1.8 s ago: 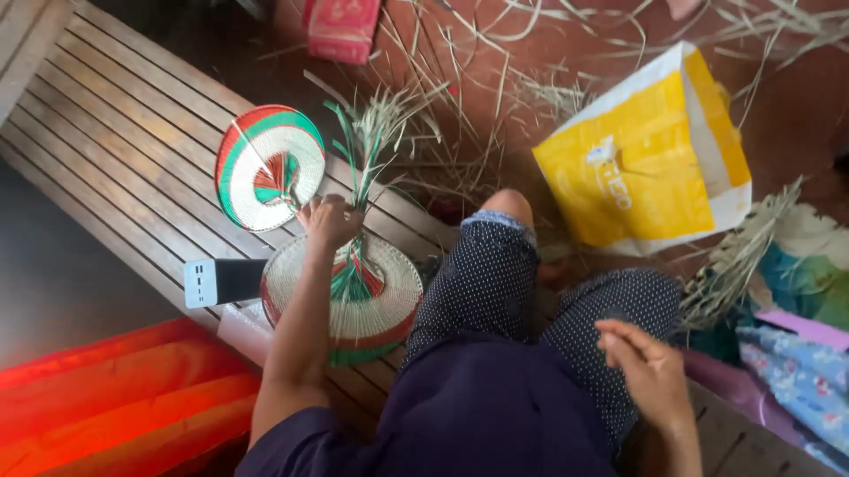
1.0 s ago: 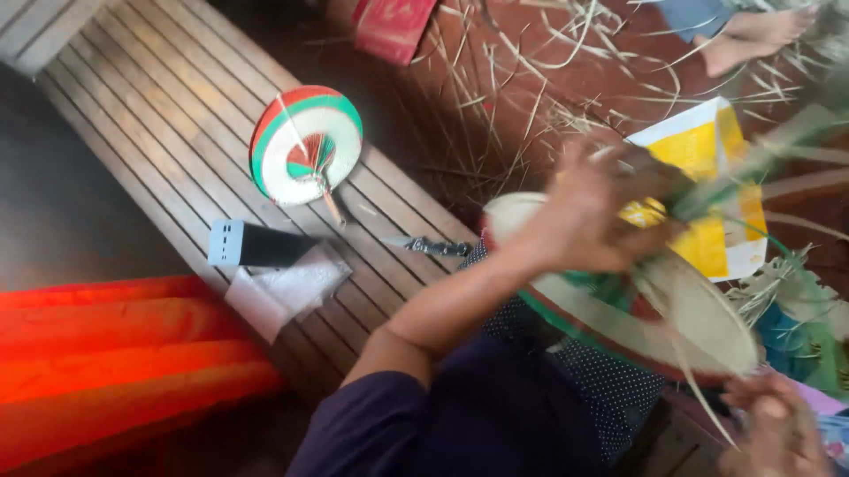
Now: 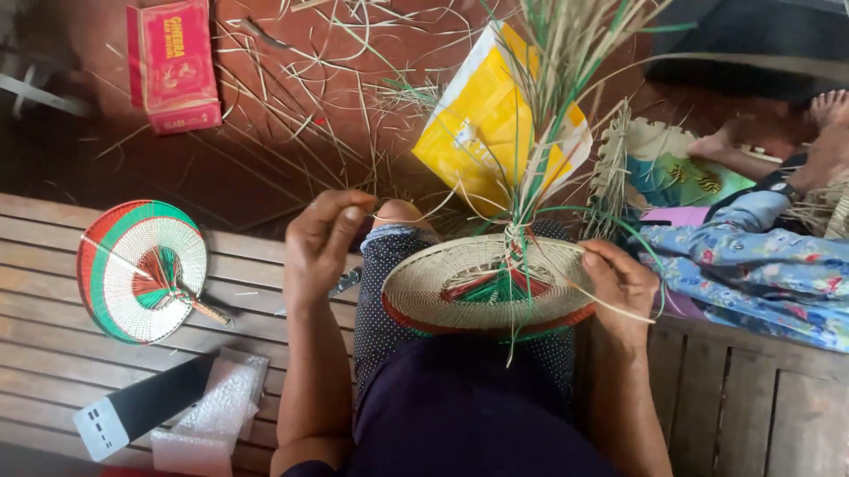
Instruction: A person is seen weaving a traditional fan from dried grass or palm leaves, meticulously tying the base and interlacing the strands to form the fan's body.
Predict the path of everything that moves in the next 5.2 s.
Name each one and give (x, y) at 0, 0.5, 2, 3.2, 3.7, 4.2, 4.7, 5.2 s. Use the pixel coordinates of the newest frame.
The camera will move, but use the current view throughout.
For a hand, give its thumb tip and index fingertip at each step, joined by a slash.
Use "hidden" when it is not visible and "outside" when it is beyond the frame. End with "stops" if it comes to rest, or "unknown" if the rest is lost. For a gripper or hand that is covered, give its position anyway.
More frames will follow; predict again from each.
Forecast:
unfinished woven fan with long loose palm strands: (507, 272) (498, 275) (488, 281) (490, 283) (482, 275) (482, 270) (484, 273) (458, 282)
left hand: (357, 209)/(371, 200) (452, 249)/(479, 243) (463, 244)/(462, 247) (479, 251)/(474, 250) (468, 245)/(468, 236) (471, 233)/(463, 241) (475, 231)/(464, 242) (469, 236)/(464, 245)
right hand: (582, 255)/(586, 245) (572, 261)/(571, 250) (564, 272)/(567, 258) (509, 230)/(515, 229) (476, 193)/(493, 198) (510, 221)/(489, 183) (494, 221)/(474, 209) (462, 253)/(441, 247)

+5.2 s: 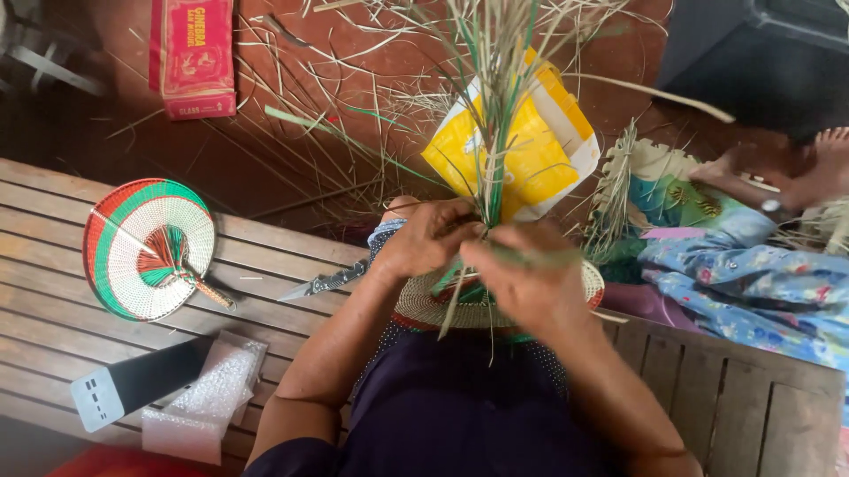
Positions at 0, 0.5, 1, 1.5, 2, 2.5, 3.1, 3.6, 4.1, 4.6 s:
unfinished woven fan with long loose palm strands: (467, 281) (483, 278) (495, 282) (491, 286) (490, 285) (492, 282) (489, 289) stops
left hand: (480, 237)/(474, 246) (480, 241)/(476, 244) (495, 250)/(475, 242) (486, 241)/(484, 254) (482, 243)/(480, 256) (482, 254)/(479, 260) (472, 255)/(485, 238) (485, 240)/(478, 246) stops
right hand: (474, 252)/(455, 244) (516, 266)/(494, 258) (511, 245)/(516, 221) (507, 242)/(507, 234) (516, 249)/(501, 239) (508, 241)/(506, 235) (506, 216)/(511, 216) (495, 263)/(503, 245) (488, 247)/(487, 236) (493, 260)/(485, 262)

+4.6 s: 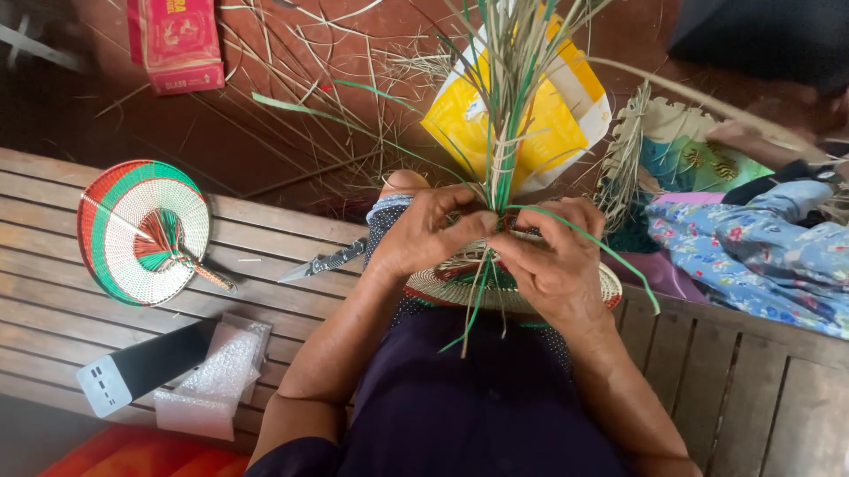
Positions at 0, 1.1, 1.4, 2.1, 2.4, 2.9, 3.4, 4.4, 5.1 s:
unfinished woven fan with long loose palm strands: (486, 268) (490, 262) (485, 262) (489, 267) (490, 267) (494, 267) (493, 231) (509, 248) (509, 249)
left hand: (489, 219)/(483, 230) (493, 212)/(471, 227) (493, 210)/(474, 220) (499, 211)/(477, 220) (493, 215)/(470, 226) (502, 214)/(480, 215) (482, 186)/(489, 136) (488, 197)/(502, 179) (497, 204)/(504, 193)
right hand: (496, 238)/(487, 241) (501, 201)/(489, 184) (507, 235)/(497, 224) (503, 252)/(513, 205) (498, 223)/(502, 215) (504, 196)/(500, 193) (506, 296)/(515, 267) (520, 191)/(520, 174) (510, 144)/(510, 144)

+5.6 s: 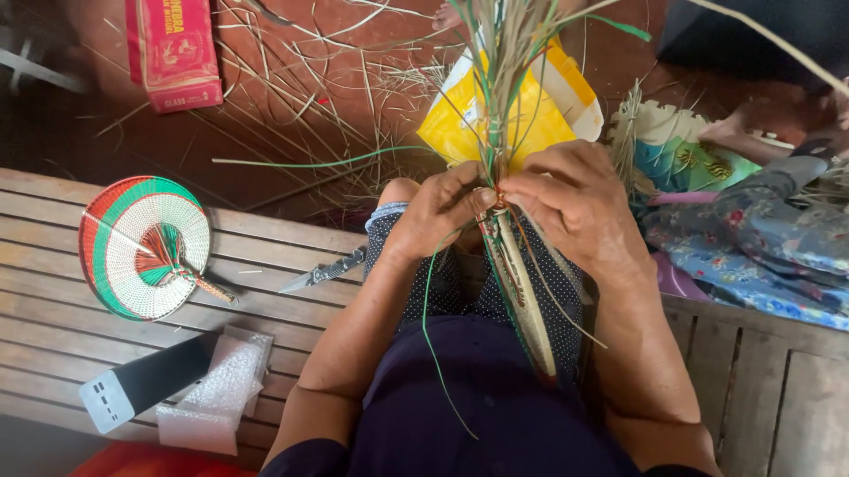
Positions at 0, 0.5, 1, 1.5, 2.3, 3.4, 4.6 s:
unfinished woven fan with long loose palm strands: (508, 249) (507, 261) (512, 258) (510, 253) (467, 225) (474, 238) (471, 235)
left hand: (497, 196)/(504, 196) (497, 192)/(502, 196) (505, 197)/(506, 203) (499, 192)/(506, 185) (460, 140)/(477, 135) (472, 194)/(481, 189) (481, 185)/(490, 186)
right hand: (516, 185)/(495, 174) (493, 211)/(471, 203) (513, 236)/(497, 220) (516, 224)/(512, 218) (574, 210)/(560, 181) (512, 192)/(509, 191) (503, 163)/(504, 172)

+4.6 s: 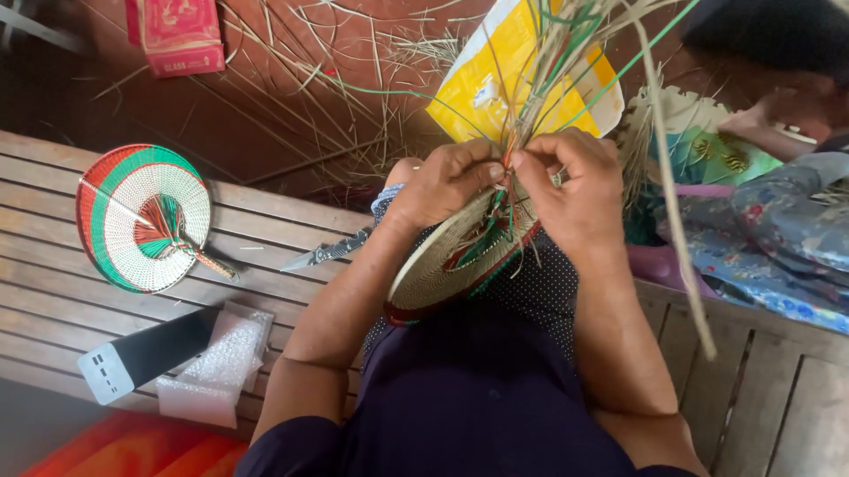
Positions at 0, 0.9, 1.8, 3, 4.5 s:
unfinished woven fan with long loose palm strands: (486, 225) (460, 239) (505, 244) stops
left hand: (498, 175)/(507, 177) (500, 180)/(495, 186) (503, 187)/(511, 191) (509, 188)/(526, 185) (516, 192)/(535, 180)
right hand: (524, 153)/(525, 161) (469, 236)/(460, 217) (523, 204)/(532, 194) (556, 178)/(549, 172) (561, 165)/(557, 167)

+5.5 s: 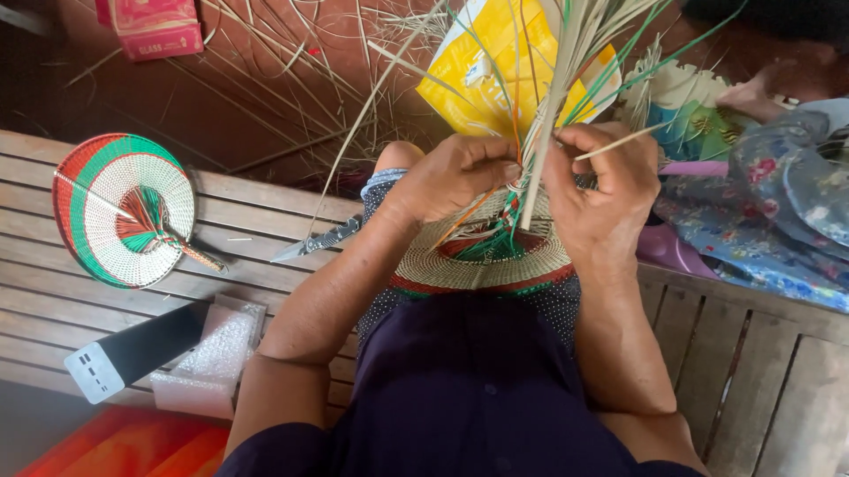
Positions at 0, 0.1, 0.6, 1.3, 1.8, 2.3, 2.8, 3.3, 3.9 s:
unfinished woven fan with long loose palm strands: (499, 231) (498, 230) (496, 229) (492, 235) (508, 234) (523, 228) (524, 235) (525, 244) (520, 237)
left hand: (511, 173)/(525, 169) (511, 174)/(525, 168) (509, 174)/(525, 161) (504, 175)/(509, 184) (518, 177)/(512, 185) (504, 167)/(499, 175) (515, 178)/(510, 189) (541, 191)/(553, 192) (520, 178)/(523, 179)
right hand: (547, 131)/(556, 135) (556, 131)/(556, 142) (526, 167)/(529, 155) (504, 208)/(485, 208) (533, 155)/(517, 153) (556, 188)/(560, 152) (560, 187)/(554, 177) (565, 128)/(572, 135) (581, 169)/(572, 143)

